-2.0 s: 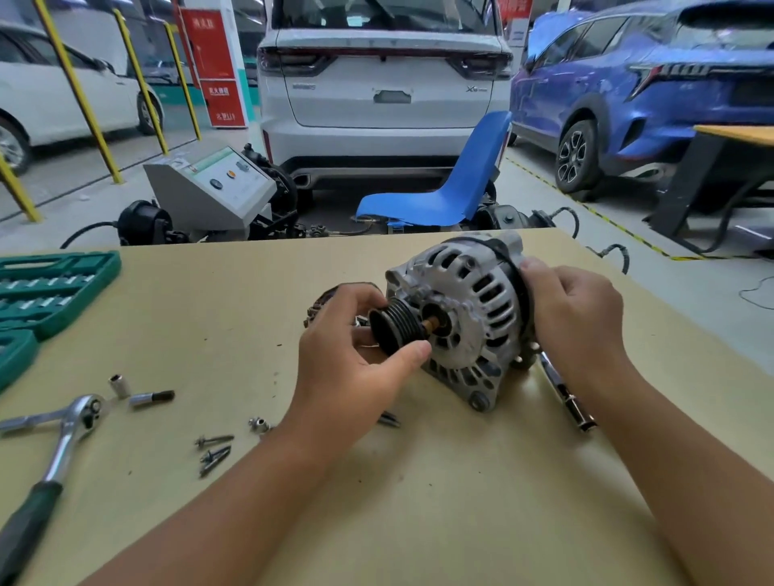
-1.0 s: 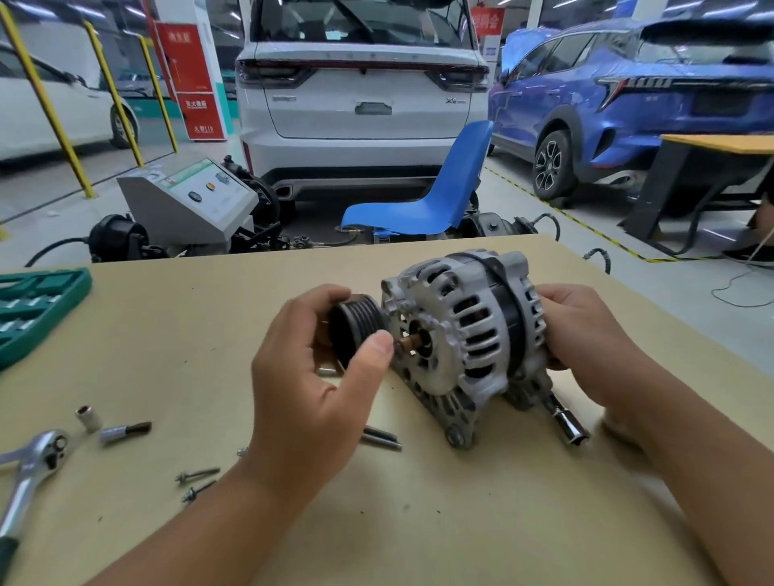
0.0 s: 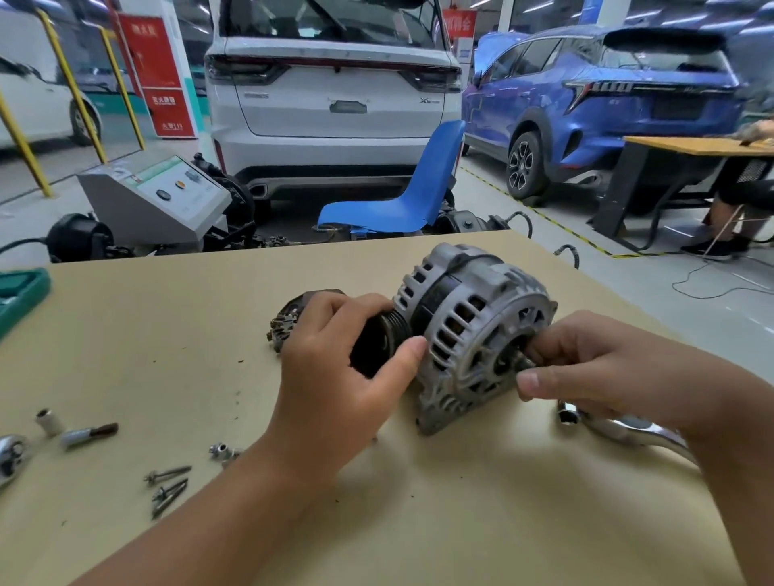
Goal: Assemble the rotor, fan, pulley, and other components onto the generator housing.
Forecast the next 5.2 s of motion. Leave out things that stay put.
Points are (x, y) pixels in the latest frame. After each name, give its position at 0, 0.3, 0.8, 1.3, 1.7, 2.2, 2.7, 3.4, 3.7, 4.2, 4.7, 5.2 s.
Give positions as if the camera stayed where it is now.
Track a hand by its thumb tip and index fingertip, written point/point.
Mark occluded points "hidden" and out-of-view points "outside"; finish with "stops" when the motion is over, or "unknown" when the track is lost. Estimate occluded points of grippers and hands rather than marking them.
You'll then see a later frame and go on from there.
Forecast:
silver generator housing: (474, 332) (435, 304) (432, 317) (457, 329) (455, 339) (458, 339) (461, 340) (466, 341) (466, 341) (466, 341) (454, 343) (452, 345)
black grooved pulley: (380, 343) (421, 388) (409, 386) (377, 351) (372, 360) (381, 364) (382, 357) (394, 358) stops
silver pulley nut: hidden hidden hidden hidden hidden hidden hidden hidden hidden (352, 373) (374, 360) (374, 362)
left hand: (411, 336)/(386, 307) (453, 382)/(421, 341) (451, 393)/(395, 359) (415, 366)/(377, 314) (401, 371)/(365, 320) (429, 382)/(376, 313) (419, 390)/(375, 334) (424, 411)/(398, 320) (436, 475)/(445, 456) (366, 383)/(361, 337) (394, 375)/(380, 349) (382, 364)/(383, 362)
right hand: (522, 389)/(548, 402) (447, 406)/(474, 413) (465, 285)/(453, 289) (498, 268)/(539, 306) (498, 295)/(553, 323) (511, 262)/(536, 299) (515, 256)/(530, 293) (544, 225)/(564, 257) (347, 493)/(376, 410) (545, 229)/(539, 227) (505, 257)/(502, 264) (502, 258)/(499, 262)

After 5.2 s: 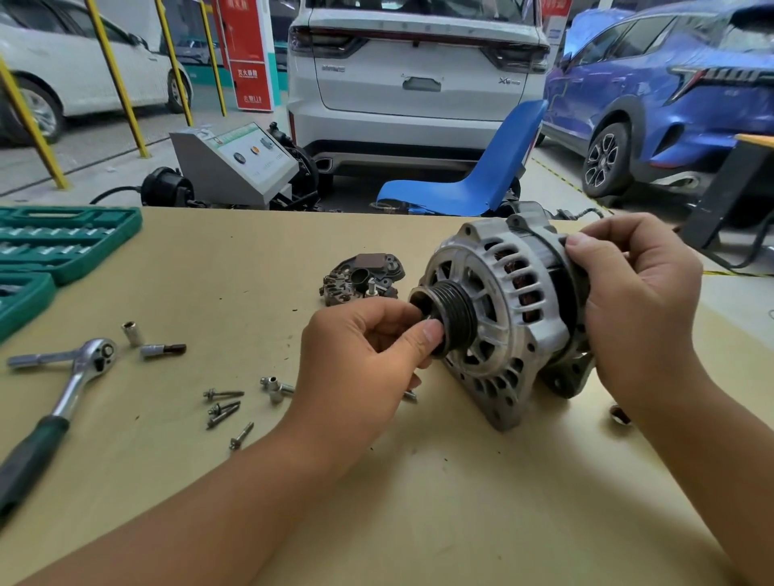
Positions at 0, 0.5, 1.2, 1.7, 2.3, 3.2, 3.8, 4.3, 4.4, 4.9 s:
left hand: (433, 326)/(434, 322) (423, 313)/(430, 303) (430, 324)/(440, 307) (420, 316)/(433, 315) (434, 322)/(428, 314) (431, 341)/(433, 315) (427, 320)/(434, 301) (435, 339)/(433, 300) (430, 329)/(427, 304) (439, 317)/(431, 323)

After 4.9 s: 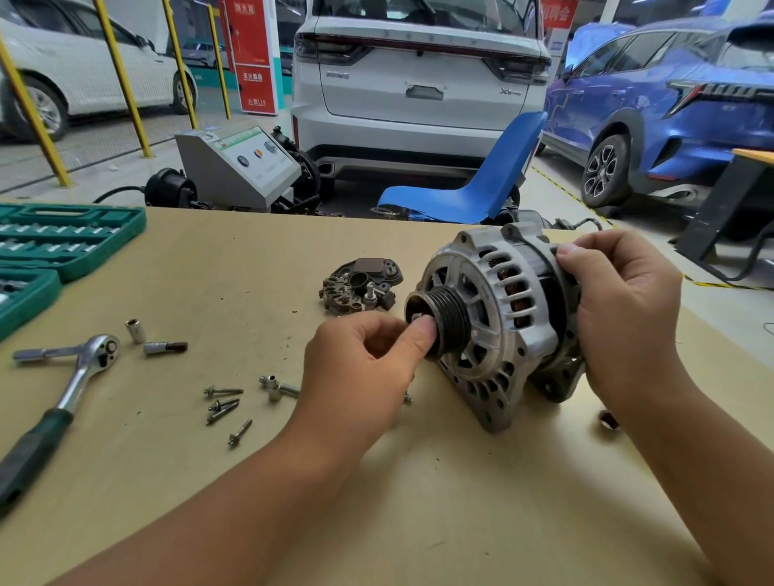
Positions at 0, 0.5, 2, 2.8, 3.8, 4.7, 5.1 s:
chrome socket with extension bar: (608, 419) (608, 419) (371, 355) (333, 364) (335, 361) (342, 353) (331, 361)
left hand: (434, 321)/(426, 326) (427, 349)/(418, 311) (339, 370)/(346, 395) (351, 376)/(348, 334) (310, 331)/(313, 363) (300, 341)/(292, 352) (296, 341)/(278, 352)
right hand: (566, 246)/(559, 251) (586, 328)/(611, 325) (336, 366)/(322, 404) (341, 343)/(335, 357) (366, 326)/(348, 340) (358, 334)/(336, 341) (357, 331)/(336, 342)

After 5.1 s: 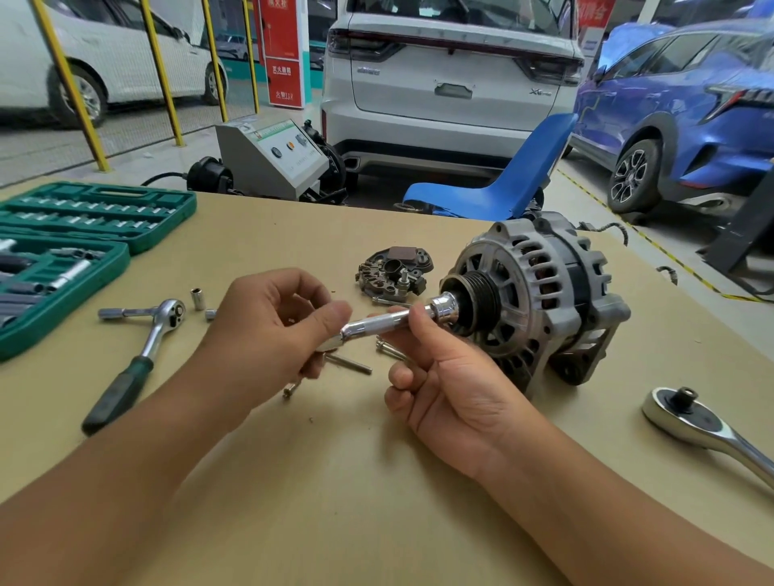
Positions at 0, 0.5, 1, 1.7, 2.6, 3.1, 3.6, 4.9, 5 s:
chrome socket with extension bar: (387, 323) (383, 317) (383, 322) (382, 317) (389, 316) (384, 309) (381, 307) (271, 249) (252, 225)
left hand: (351, 309)/(333, 318) (365, 334)/(340, 314) (349, 308)/(342, 321) (352, 343)/(338, 307) (342, 305)/(351, 323) (351, 329)/(348, 296) (339, 332)/(339, 297) (226, 161)/(229, 156) (249, 138)/(246, 135)
right hand: (402, 304)/(380, 314) (398, 308)/(370, 317) (394, 313)/(371, 324) (399, 310)/(370, 319) (404, 310)/(373, 313) (409, 302)/(374, 304) (417, 296)/(386, 307) (372, 343)/(367, 342) (359, 360)/(357, 360)

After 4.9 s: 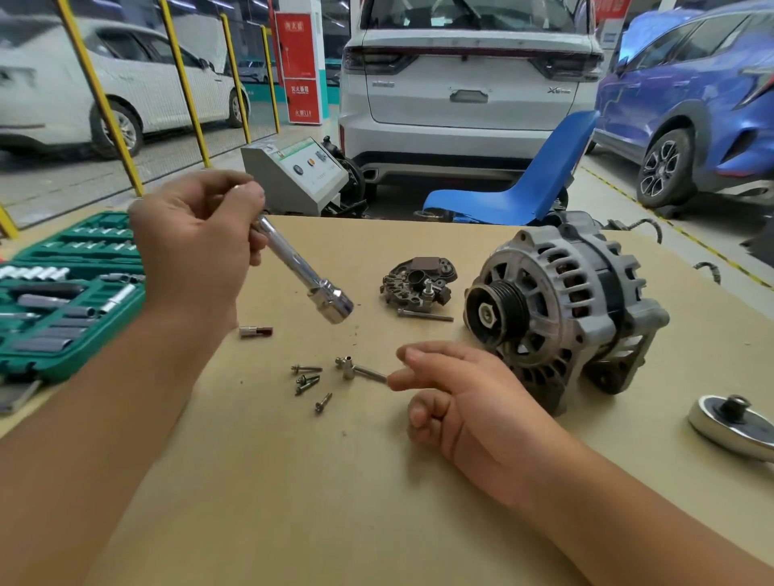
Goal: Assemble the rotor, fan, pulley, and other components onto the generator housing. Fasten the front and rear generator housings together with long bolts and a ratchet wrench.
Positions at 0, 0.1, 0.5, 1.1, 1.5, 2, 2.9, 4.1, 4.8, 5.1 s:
silver generator housing: (568, 308) (568, 308) (568, 308) (568, 308) (550, 314) (550, 293) (561, 290) (581, 339) (558, 352) (560, 351)
chrome socket with extension bar: (300, 268) (281, 246) (309, 284) (314, 289) stops
left hand: (256, 188)/(259, 183) (276, 165)/(273, 161) (322, 231)/(311, 243) (438, 244)/(427, 238) (510, 344)/(510, 237) (460, 318)/(455, 290) (543, 347)/(529, 204) (557, 378)/(554, 258) (366, 364)/(365, 325) (344, 398)/(358, 353)
right hand: (400, 356)/(395, 355) (388, 374)/(387, 374) (380, 387)/(381, 389) (592, 222)/(637, 183) (529, 292)/(584, 222) (570, 288)/(585, 211) (578, 321)/(585, 211) (600, 428)/(639, 274) (606, 450)/(630, 288) (572, 465)/(641, 296)

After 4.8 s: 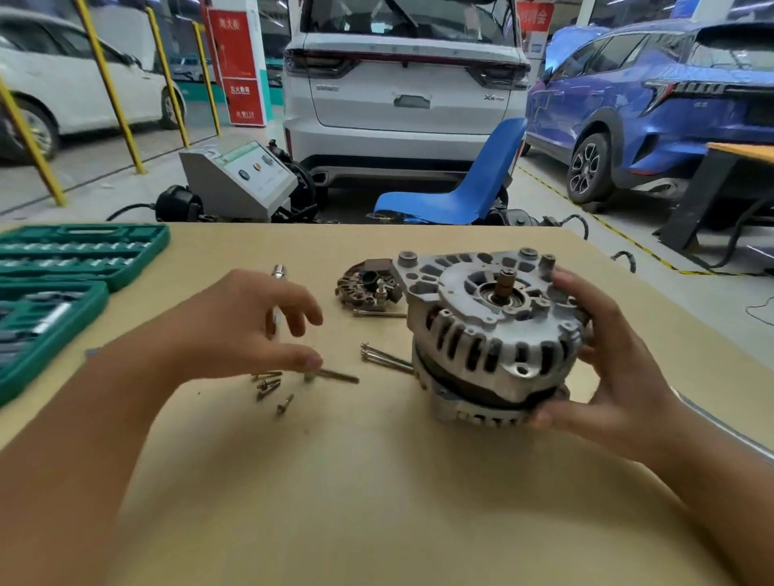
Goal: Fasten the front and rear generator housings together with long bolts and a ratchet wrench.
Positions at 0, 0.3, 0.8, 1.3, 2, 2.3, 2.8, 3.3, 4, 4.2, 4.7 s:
silver generator housing: (493, 336) (492, 336) (484, 305) (478, 288) (483, 297) (483, 297) (483, 297) (483, 297) (483, 297) (483, 297) (490, 297)
green-handled ratchet wrench: (140, 389) (140, 389) (140, 389) (145, 390) (280, 279) (301, 226) (334, 222) (354, 245) (406, 311) (412, 332) (421, 348)
long steel bolt: (388, 355) (388, 355) (388, 355) (388, 355) (369, 350) (369, 369) (370, 369) (563, 210) (570, 228) (602, 220) (579, 297)
long steel bolt: (387, 364) (387, 364) (387, 364) (387, 364) (387, 364) (366, 379) (408, 389) stops
left hand: (324, 362)/(321, 326) (306, 398)/(317, 354) (298, 364)/(305, 354) (147, 352)/(161, 340) (232, 258)/(243, 253) (249, 239)/(259, 261) (279, 260)/(297, 270) (330, 285)/(350, 283) (371, 346)/(393, 335) (382, 364)/(389, 356) (523, 256)/(469, 205)
right hand: (533, 414)/(547, 277) (507, 429)/(554, 283) (485, 373)/(536, 264) (464, 348)/(534, 251) (379, 399)/(371, 370) (390, 384)/(377, 378) (393, 374)/(387, 370) (563, 211)/(571, 172) (568, 228)/(590, 191) (600, 217)/(626, 185) (586, 300)/(612, 276)

